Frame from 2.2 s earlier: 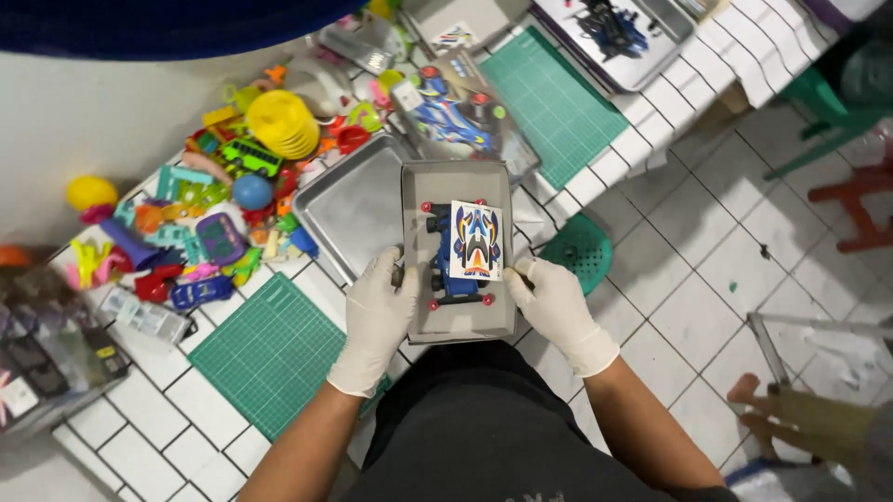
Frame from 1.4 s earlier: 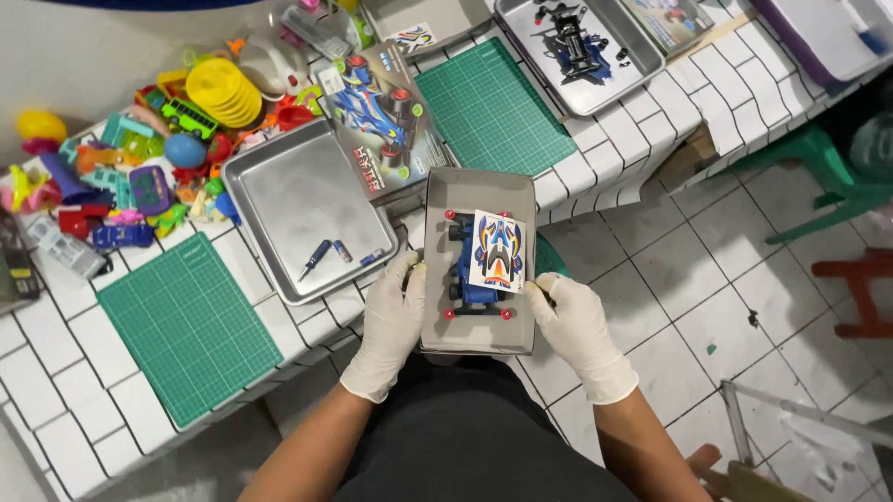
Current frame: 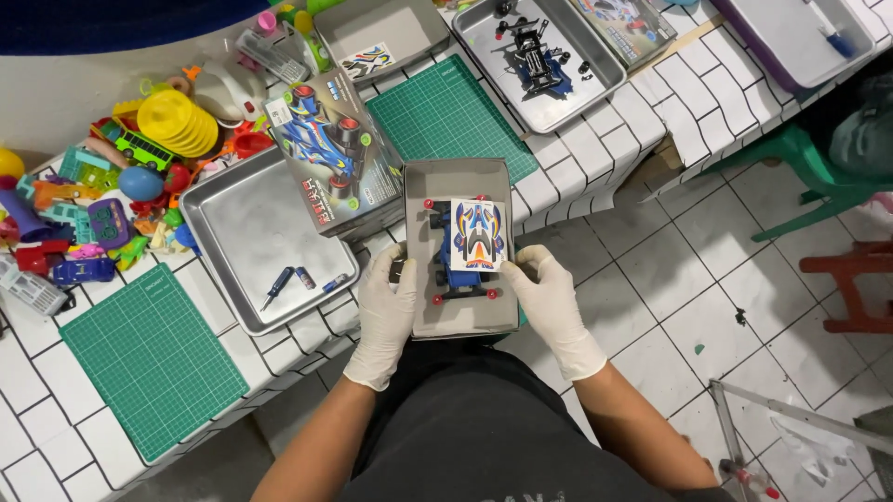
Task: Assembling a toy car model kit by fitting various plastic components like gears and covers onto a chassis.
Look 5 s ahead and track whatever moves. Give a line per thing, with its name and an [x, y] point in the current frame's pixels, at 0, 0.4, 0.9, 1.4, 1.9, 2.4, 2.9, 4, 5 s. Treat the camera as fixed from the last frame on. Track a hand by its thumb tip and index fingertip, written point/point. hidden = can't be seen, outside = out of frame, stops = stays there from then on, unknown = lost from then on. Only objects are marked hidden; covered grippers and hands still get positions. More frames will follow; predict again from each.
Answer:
open cardboard box with blue toy car and stickers: [459, 248] [485, 247] [696, 285] outside outside outside outside outside outside
left hand: [413, 262]/[405, 248] [429, 259]/[421, 245] [625, 291]/[609, 276] [837, 325]/[828, 310] outside outside outside outside outside
right hand: [503, 265]/[513, 260] [526, 265]/[534, 262] [711, 296]/[714, 291] outside outside outside outside outside outside

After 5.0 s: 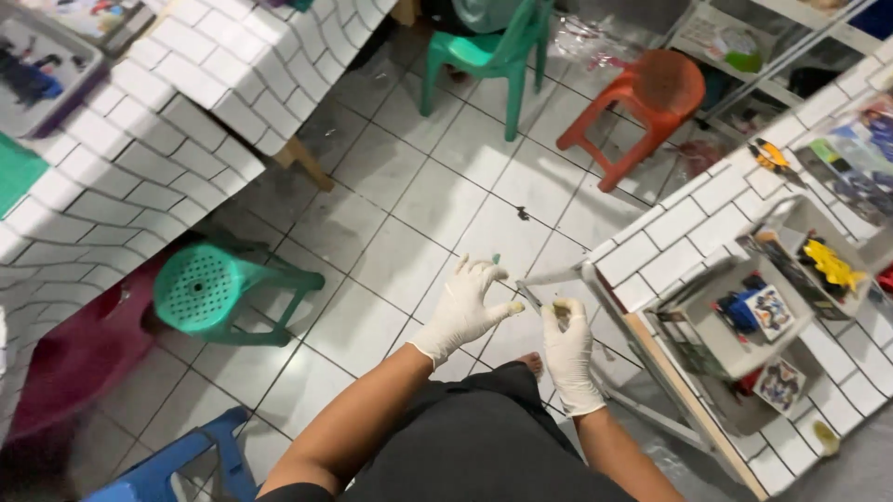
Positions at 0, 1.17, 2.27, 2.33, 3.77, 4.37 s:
left hand: [520, 314]/[501, 284] outside/[39, 386] outside outside outside outside
right hand: [543, 310]/[555, 303] [235, 293]/[241, 297] outside outside outside outside

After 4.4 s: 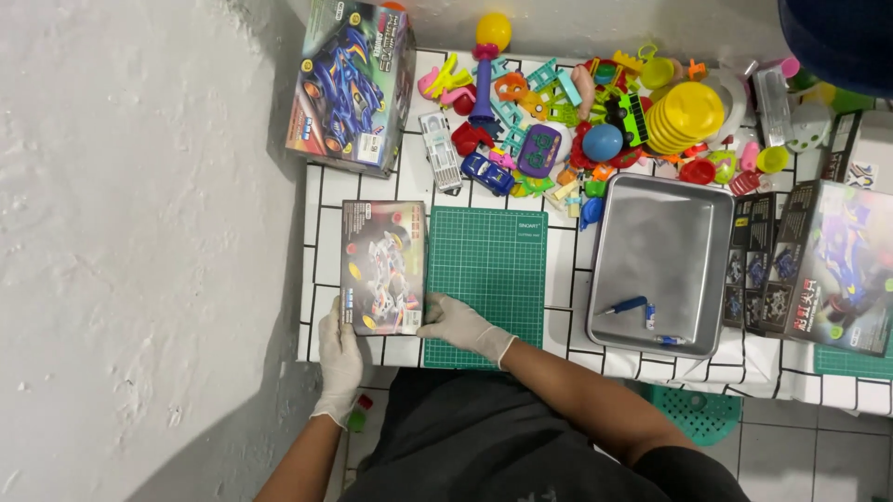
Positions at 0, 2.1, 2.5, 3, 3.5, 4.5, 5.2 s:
printed kit box lid with white race car: [384, 268] hidden [379, 270] [379, 270] [380, 263] [380, 273] [338, 263]
right hand: [414, 332]/[423, 299] [516, 358]/[517, 359] [484, 372]/[488, 369] [501, 371]/[507, 363] [435, 361]/[436, 321] [432, 324]/[431, 292] [457, 310]/[459, 276]

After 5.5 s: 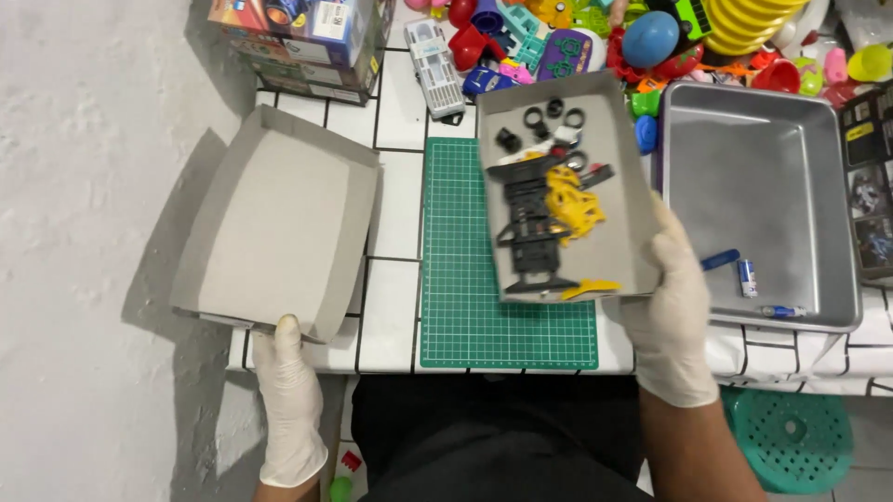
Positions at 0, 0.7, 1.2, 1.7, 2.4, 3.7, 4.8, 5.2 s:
printed kit box lid with white race car: [279, 226] [317, 233] [325, 233] [331, 232] [337, 230] hidden hidden hidden
gray cardboard kit box base: [565, 188] [779, 161] [766, 148] [764, 130] [836, 114] [333, 231] [353, 220] [361, 223]
black plastic car chassis: [532, 227] [729, 195] [692, 201] stops
yellow car body shell: [573, 204] [764, 179] [723, 198] [714, 190] stops
small yellow spoiler: [592, 289] [765, 232] [738, 239] [708, 246] stops
white-backed sticker sheet: [537, 152] [783, 147] [754, 158] [757, 168] [762, 181] stops
bunch of small black wheels and gears: [548, 128] [743, 119] [737, 119] [694, 127] stops
left hand: [288, 316]/[274, 290] [334, 319]/[355, 357] [350, 326]/[361, 312] [411, 319]/[395, 266] [405, 323]/[401, 270] [296, 320]/[252, 254] [313, 304]/[296, 269] [300, 294]/[292, 259]
right hand: [656, 242]/[647, 195] [850, 182]/[867, 150] [763, 195]/[779, 168] [756, 199]/[783, 150] [808, 188]/[841, 143] [384, 337]/[389, 259] [405, 328]/[398, 279] [619, 259]/[618, 239]

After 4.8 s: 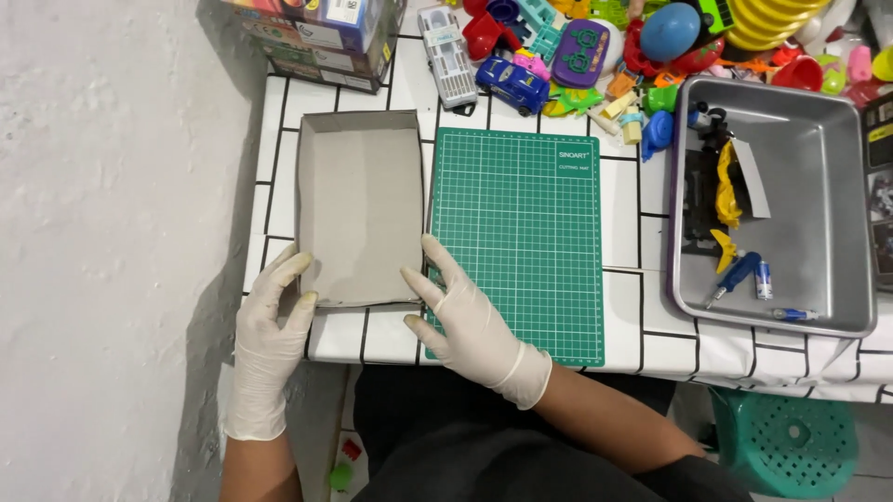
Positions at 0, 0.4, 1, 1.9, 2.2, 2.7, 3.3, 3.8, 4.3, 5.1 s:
gray cardboard kit box base: [361, 209] [369, 212] [369, 212] [373, 212] [347, 212] [342, 206] stops
black plastic car chassis: [700, 198] [700, 198] [708, 190] [758, 168] [758, 164] [561, 212] [525, 239] [519, 239] stops
left hand: [320, 292]/[304, 256] [307, 281]/[300, 246] [375, 265]/[367, 233] [440, 313]/[430, 259] [426, 305]/[406, 251] [545, 208]/[538, 171] [517, 214]/[523, 208] [509, 216]/[515, 213] [517, 213]/[520, 210] [513, 205]/[512, 200]
right hand: [411, 319]/[405, 269] [629, 255]/[629, 235] [693, 252]/[703, 244] [778, 231]/[771, 235] [765, 238]/[766, 238] [552, 279]/[553, 275] [535, 218]/[547, 181] [528, 229]/[555, 179] [523, 238]/[520, 227] [521, 230]/[520, 221]

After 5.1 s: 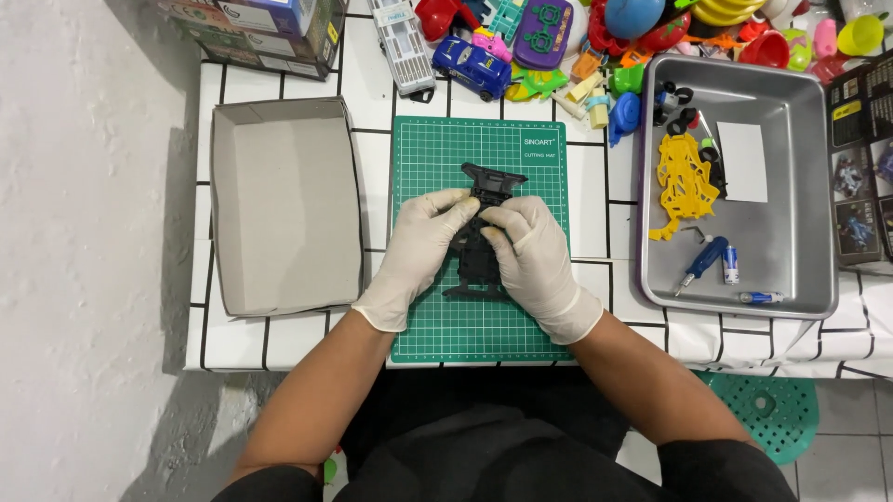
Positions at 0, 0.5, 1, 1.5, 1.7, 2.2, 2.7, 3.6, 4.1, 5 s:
black plastic car chassis: [483, 233] [485, 222] [489, 218] [488, 219] [488, 220] [493, 217] [471, 198] [473, 215] [476, 223] [476, 223]
left hand: [478, 197]/[478, 192] [482, 200]/[494, 184] [485, 209]/[493, 179] [477, 207]/[492, 180] [479, 222]/[492, 175] [477, 228]/[490, 178] [463, 207]/[454, 163] [461, 212]/[462, 191] [466, 229]/[481, 197] [466, 218]/[471, 187]
right hand: [486, 224]/[485, 214] [494, 220]/[497, 207] [493, 215]/[495, 202] [486, 219]/[493, 207] [489, 216]/[494, 204] [490, 217]/[493, 204] [528, 214]/[521, 204] [674, 126]/[667, 96] [673, 118]/[675, 97] [554, 144]/[549, 122]

